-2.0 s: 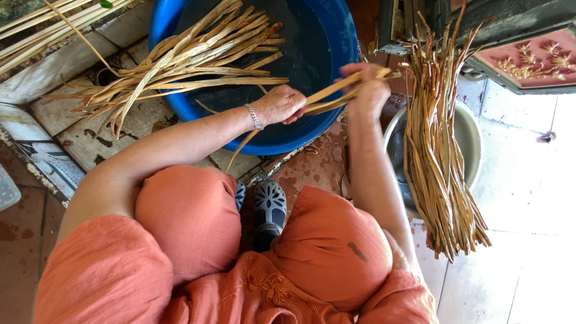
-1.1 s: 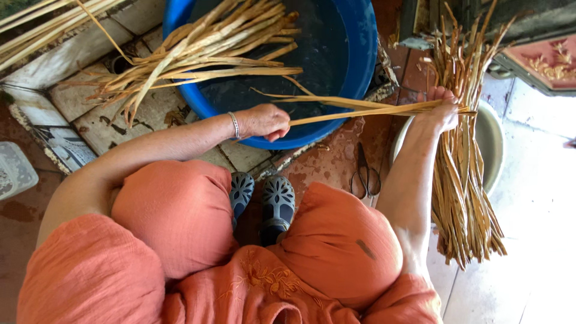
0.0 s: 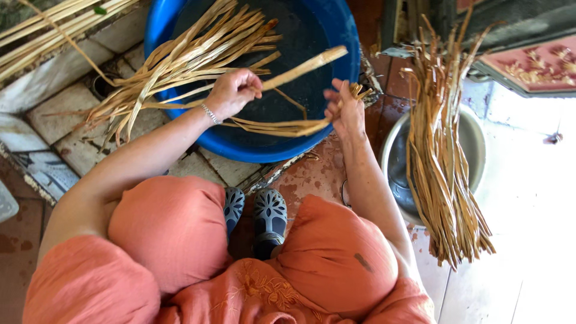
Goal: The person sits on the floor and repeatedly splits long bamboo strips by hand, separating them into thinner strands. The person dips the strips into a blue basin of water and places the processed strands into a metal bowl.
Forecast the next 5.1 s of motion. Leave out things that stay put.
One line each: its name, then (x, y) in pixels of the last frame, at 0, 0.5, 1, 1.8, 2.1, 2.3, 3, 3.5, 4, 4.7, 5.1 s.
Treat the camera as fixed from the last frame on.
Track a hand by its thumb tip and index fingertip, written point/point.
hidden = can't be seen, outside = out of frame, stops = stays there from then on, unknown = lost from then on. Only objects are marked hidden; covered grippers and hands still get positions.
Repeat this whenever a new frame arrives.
bunch of tan bamboo strips: (301, 127) (325, 105) (293, 126) (338, 112) (356, 117) (361, 118) (362, 113) (289, 113) (303, 130) (303, 119) (294, 124)
left hand: (254, 94)/(258, 90) (272, 108)/(278, 99) (318, 93)/(314, 105) (299, 122)/(294, 138) (292, 129)/(286, 145) (285, 133)/(278, 148) (250, 136)/(248, 145) (223, 106)/(214, 90) (253, 89)/(254, 93) (281, 111)/(280, 90) (295, 99)/(294, 113)
right hand: (344, 81)/(334, 82) (377, 71)/(367, 64) (328, 82)/(312, 80) (409, 84)/(394, 84) (436, 98)/(423, 94) (450, 102)/(438, 98) (468, 101)/(452, 97) (311, 86)/(302, 87) (316, 88)/(307, 93) (311, 84)/(315, 86) (310, 81)/(295, 85)

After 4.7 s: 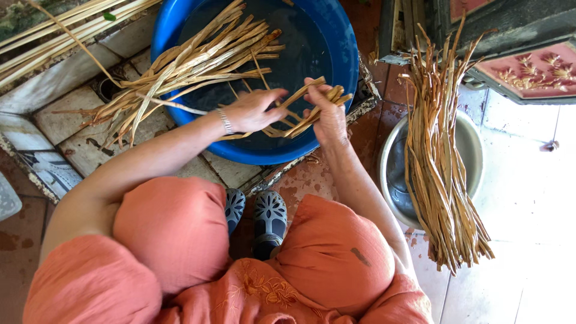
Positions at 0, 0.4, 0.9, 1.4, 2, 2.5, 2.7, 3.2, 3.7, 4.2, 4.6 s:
bunch of tan bamboo strips: (304, 121) (296, 126) (326, 111) (351, 112) (343, 104) (295, 128) (301, 138) (308, 128) (293, 128) (311, 113) (329, 110)
left hand: (283, 113)/(282, 94) (297, 102)/(295, 116) (294, 114)/(288, 129) (293, 123)/(286, 137) (234, 133)/(239, 122) (223, 109)/(218, 98) (241, 102)/(236, 101) (274, 122)/(278, 120) (299, 100)/(300, 113) (300, 101)/(294, 121) (295, 116)/(291, 131)
right hand: (312, 88)/(316, 90) (311, 84)/(297, 88) (376, 76)/(360, 79) (423, 89)/(408, 87) (407, 79)/(398, 76) (302, 105)/(296, 109) (323, 97)/(316, 104) (333, 85)/(332, 85) (307, 88)/(296, 87) (340, 74)/(329, 84) (380, 81)/(365, 83)

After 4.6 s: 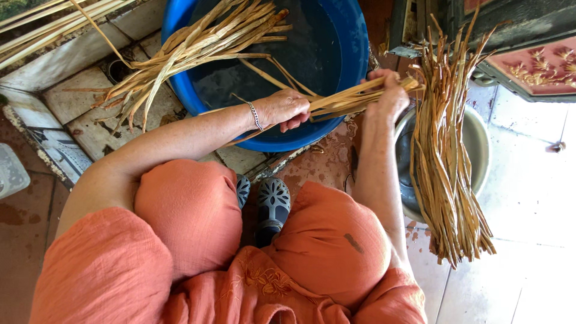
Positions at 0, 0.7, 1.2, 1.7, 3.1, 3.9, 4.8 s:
bunch of tan bamboo strips: (342, 101) (367, 105) (329, 84) (310, 111) (346, 86) (379, 88) (266, 112)
left hand: (307, 105)/(302, 120) (276, 123)/(271, 135) (223, 83)/(225, 73) (242, 70)/(247, 65) (314, 82)/(306, 101) (273, 106)/(270, 118) (225, 113)/(234, 97)
right hand: (397, 72)/(381, 73) (440, 103)/(437, 97) (364, 64)/(352, 71) (326, 78)/(328, 84) (396, 41)/(385, 48) (458, 75)/(451, 68) (270, 106)/(267, 97)

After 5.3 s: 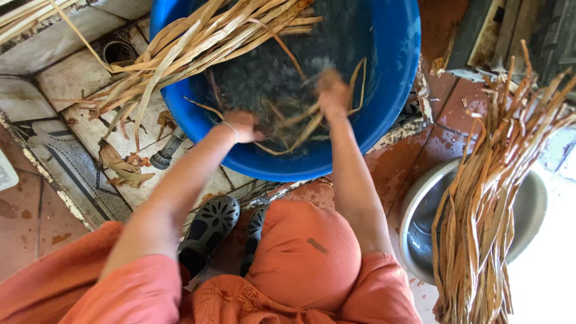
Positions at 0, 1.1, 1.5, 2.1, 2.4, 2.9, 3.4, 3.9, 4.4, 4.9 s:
bunch of tan bamboo strips: (301, 126) (431, 153) outside (537, 260) (527, 269) (527, 269) hidden hidden hidden hidden
small bunch of tan bamboo strips: hidden hidden hidden hidden hidden hidden hidden hidden (292, 142) (302, 156)
left hand: (262, 139)/(254, 126) (321, 118)/(325, 100) (540, 181)/outside (309, 138)/(313, 120) (271, 137)/(272, 119) (260, 123)/(262, 110) (254, 101)/(253, 87) (218, 73)/(217, 65) (272, 146)/(272, 143) (342, 128)/(344, 116)
right hand: (322, 76)/(321, 71) (555, 176)/(526, 170) (574, 307)/(567, 294) (529, 302)/(517, 291) (516, 311)/(505, 291) (506, 314)/(490, 285) (527, 299)/(538, 301) (381, 178)/(380, 174) (368, 100)/(350, 91) (355, 110)/(352, 107)

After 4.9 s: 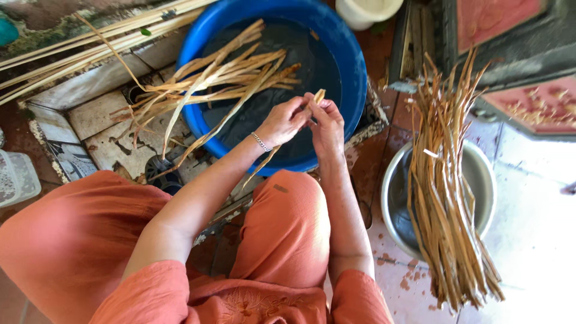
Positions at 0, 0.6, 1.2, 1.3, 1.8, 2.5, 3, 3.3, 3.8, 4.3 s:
small bunch of tan bamboo strips: (284, 140) (288, 135) (313, 109) (317, 109) (322, 136) (287, 154) (289, 142) (290, 142) (288, 134) (302, 114)
left hand: (310, 114)/(311, 108) (305, 109)/(305, 125) (284, 134)/(283, 147) (281, 138)/(280, 152) (257, 171)/(257, 179) (247, 125)/(246, 112) (263, 154)/(266, 142) (274, 134)/(273, 126) (293, 98)/(293, 105) (291, 117)/(293, 135)
right hand: (317, 101)/(315, 100) (320, 86)/(306, 94) (379, 46)/(364, 51) (388, 50)/(372, 52) (440, 69)/(422, 67) (343, 99)/(338, 97) (339, 102)/(329, 97) (321, 92)/(317, 87) (302, 87)/(290, 83) (329, 83)/(322, 81)

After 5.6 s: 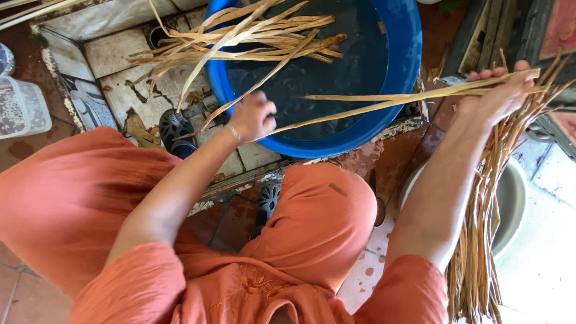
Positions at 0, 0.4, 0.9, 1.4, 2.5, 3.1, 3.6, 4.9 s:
small bunch of tan bamboo strips: (396, 101) (337, 111) (333, 102) (329, 99) (355, 90) (360, 99) (379, 99) (332, 116)
left hand: (273, 120)/(273, 112) (274, 89)/(278, 87) (289, 126)/(298, 118) (340, 71)/(339, 78) (328, 105)/(326, 122) (302, 130)/(300, 146) (281, 129)/(281, 142) (290, 83)/(293, 62)
right hand: (534, 72)/(519, 65) (399, 74)/(391, 75) (376, 59)/(375, 57) (354, 60)/(340, 56) (440, 30)/(421, 31) (487, 40)/(464, 36) (519, 60)/(499, 52) (359, 72)/(358, 75)

